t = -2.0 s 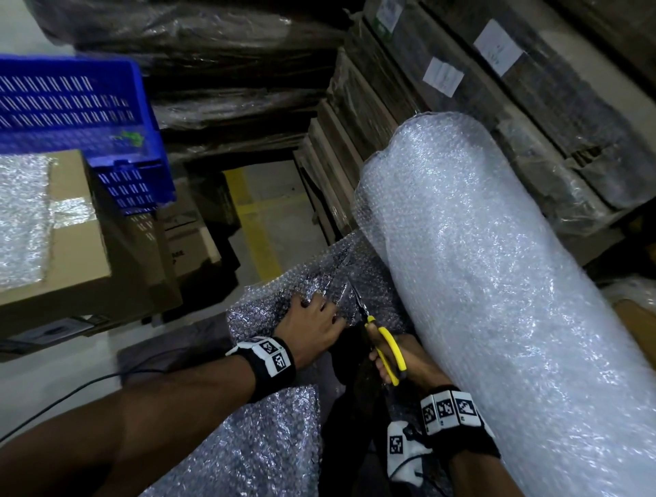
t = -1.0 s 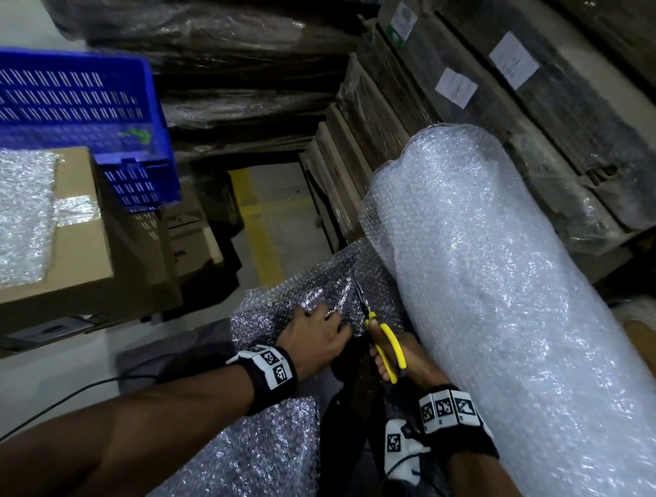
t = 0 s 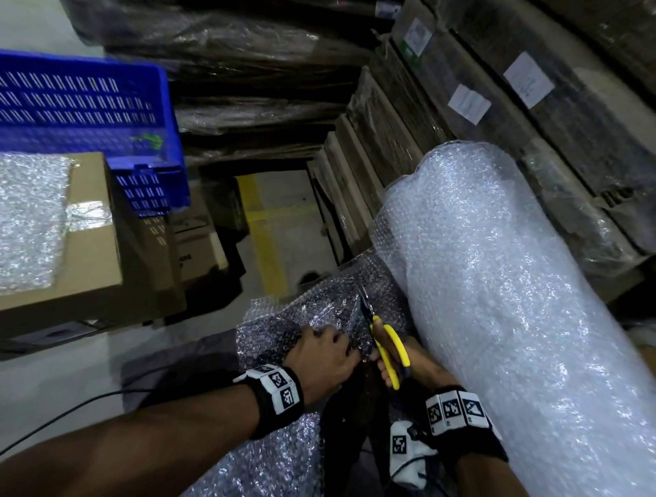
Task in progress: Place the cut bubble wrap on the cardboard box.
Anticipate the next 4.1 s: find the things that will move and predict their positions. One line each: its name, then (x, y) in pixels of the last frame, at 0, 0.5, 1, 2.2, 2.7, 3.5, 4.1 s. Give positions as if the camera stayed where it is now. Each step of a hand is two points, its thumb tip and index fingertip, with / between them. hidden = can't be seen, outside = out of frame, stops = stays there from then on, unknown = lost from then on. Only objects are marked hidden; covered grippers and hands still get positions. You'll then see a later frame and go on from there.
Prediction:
yellow-handled scissors: (379, 331) (377, 321) (374, 315) (372, 312) (372, 311) (370, 311) (365, 299)
single clear bubble wrap sheet: (302, 324) (300, 327) (299, 325) (304, 330) (302, 332) (298, 309) (293, 296)
left hand: (340, 368)/(346, 343) (341, 363)/(345, 344) (344, 365)/(342, 348) (305, 279)/(291, 264) (285, 275)/(274, 269) (259, 266)/(260, 257) (246, 261)/(250, 233)
right hand: (369, 321)/(374, 360) (362, 312)/(373, 348) (357, 302)/(367, 342) (360, 293)/(366, 341) (358, 294)/(364, 341) (361, 296)/(364, 342) (356, 290)/(362, 328)

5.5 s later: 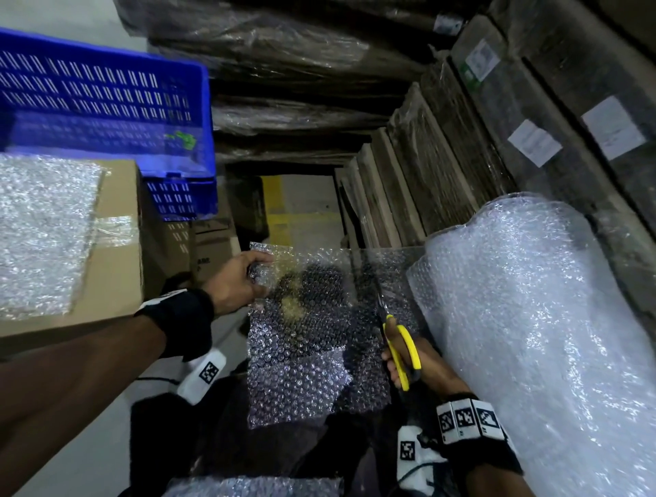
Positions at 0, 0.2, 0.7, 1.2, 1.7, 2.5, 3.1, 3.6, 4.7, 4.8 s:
yellow-handled scissors: (393, 330) (393, 327) (388, 323) (389, 310) (386, 295) (385, 277) (420, 471) outside outside outside
single clear bubble wrap sheet: (315, 333) (316, 333) (314, 334) (312, 330) (313, 331) (307, 331) (306, 349) outside outside outside
stack of bubble wrap squares: (256, 489) (256, 489) (256, 489) (256, 489) (256, 489) (256, 489) (256, 489) (256, 489) outside (255, 496)
left hand: (268, 294)/(273, 261) (269, 294)/(273, 262) (268, 293)/(274, 261) (268, 293)/(274, 258) (268, 294)/(274, 259) (263, 293)/(268, 259) (297, 284)/(310, 240) outside outside outside
right hand: (384, 319)/(382, 358) (381, 318)/(383, 354) (380, 313)/(377, 349) (379, 301)/(378, 332) (375, 286)/(373, 310) (371, 271)/(370, 302) (392, 494)/outside outside outside outside

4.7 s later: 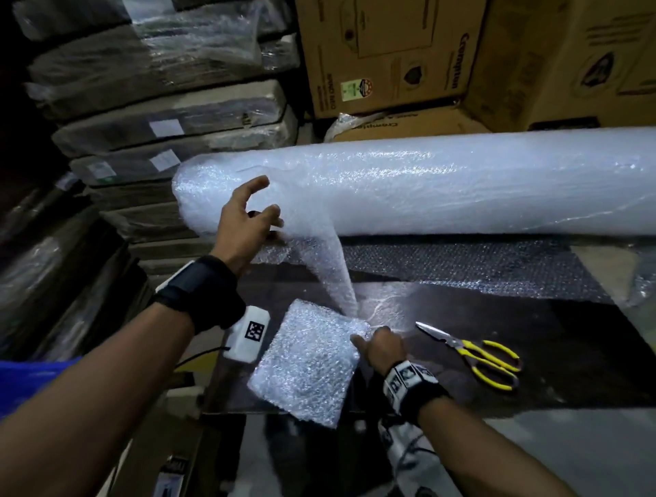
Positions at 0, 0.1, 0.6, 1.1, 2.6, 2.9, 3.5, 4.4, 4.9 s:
single clear bubble wrap sheet: (313, 241) (304, 247) (264, 281) (286, 264) (288, 323) (281, 321) (271, 335) (300, 336) (330, 334)
stack of bubble wrap squares: (311, 361) (309, 363) (319, 359) (376, 369) (378, 373) (374, 367) (382, 366) (420, 313) (407, 313)
left hand: (275, 210)/(268, 182) (256, 219)/(249, 192) (229, 241)/(225, 214) (288, 220)/(283, 192) (238, 355)/(235, 348) (308, 377)/(314, 343) (301, 396)/(311, 362) (363, 382)/(364, 349) (345, 314)/(351, 326)
right hand: (354, 336)/(376, 342) (336, 330)/(368, 339) (351, 340)/(364, 338) (378, 304)/(387, 316) (328, 300)/(336, 311) (376, 334)/(387, 341) (390, 368)/(430, 373) (440, 311)/(446, 300) (425, 311)/(428, 299)

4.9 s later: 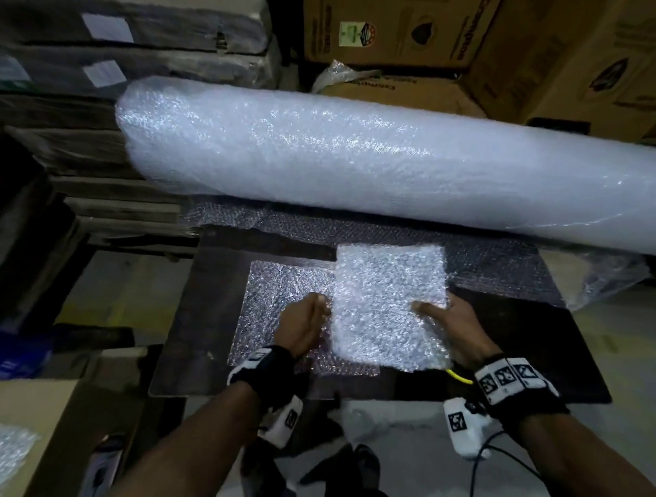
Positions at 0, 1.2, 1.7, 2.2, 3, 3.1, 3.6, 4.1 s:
yellow-handled scissors: (458, 373) (458, 373) (458, 373) (433, 338) (446, 343) (436, 348) (261, 429) (245, 467)
single clear bubble wrap sheet: (302, 316) (270, 305) stops
stack of bubble wrap squares: (391, 305) (333, 322) stops
left hand: (325, 300)/(330, 312) (296, 314)/(287, 311) (292, 348)/(294, 317) (287, 347)/(286, 320) (270, 376)/(268, 349) (261, 376)/(259, 349) (238, 387)/(233, 382) (247, 358)/(254, 347)
right hand: (412, 307)/(415, 293) (366, 327)/(379, 332) (345, 335)/(344, 320) (442, 361)/(441, 350) (443, 369)/(450, 381) (433, 370)/(437, 380) (262, 446)/(261, 456) (269, 449)/(239, 494)

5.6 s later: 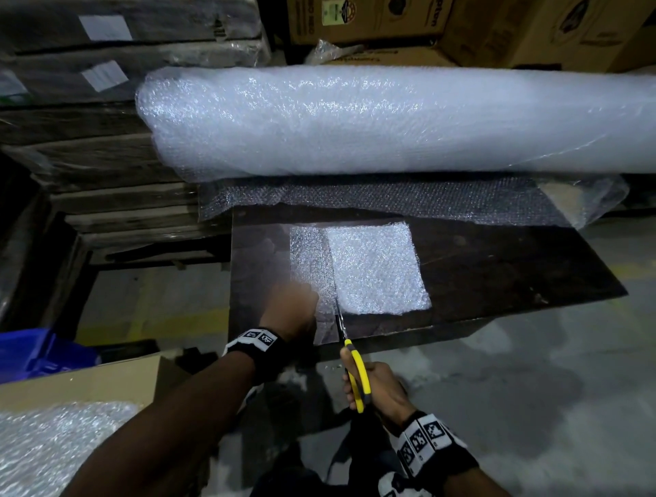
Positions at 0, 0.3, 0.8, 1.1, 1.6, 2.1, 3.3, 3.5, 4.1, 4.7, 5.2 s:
yellow-handled scissors: (351, 353) (350, 352) (344, 358) (343, 358) (344, 358) (342, 357) (345, 349) (345, 348) (339, 347) stops
left hand: (308, 313)/(306, 307) (308, 325)/(305, 314) (311, 335)/(309, 311) (309, 338)/(303, 318) (315, 329)/(320, 316) (315, 328)/(320, 315) (325, 316)/(319, 310) (318, 320)/(315, 313) (317, 326)/(316, 314) (315, 321)/(311, 314) (313, 316)/(311, 312)
right hand: (338, 349)/(342, 379) (334, 347)/(340, 380) (331, 348)/(336, 390) (331, 347)/(333, 389) (330, 349)/(341, 388) (328, 346)/(339, 387) (332, 339)/(340, 383) (330, 344)/(344, 382) (327, 337)/(336, 379) stops

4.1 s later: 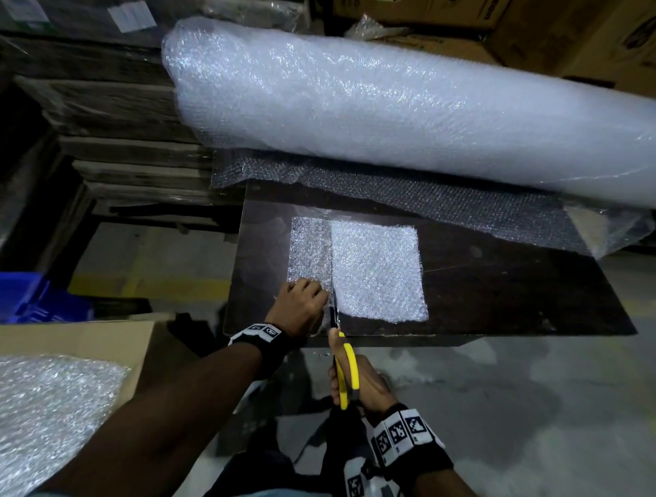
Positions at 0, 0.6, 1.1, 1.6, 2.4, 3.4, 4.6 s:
yellow-handled scissors: (341, 344) (339, 345) (339, 342) (337, 338) (336, 329) (332, 312) (336, 301)
left hand: (318, 316)/(318, 304) (317, 311)/(313, 303) (316, 306)/(314, 301) (314, 306)/(313, 301) (314, 313)/(315, 303) (315, 313)/(315, 304) (317, 301)/(313, 279)
right hand: (329, 331)/(331, 374) (325, 333)/(329, 377) (324, 331)/(330, 373) (319, 328)/(328, 370) (319, 314)/(323, 359) (315, 297)/(320, 339) (319, 287)/(322, 324)

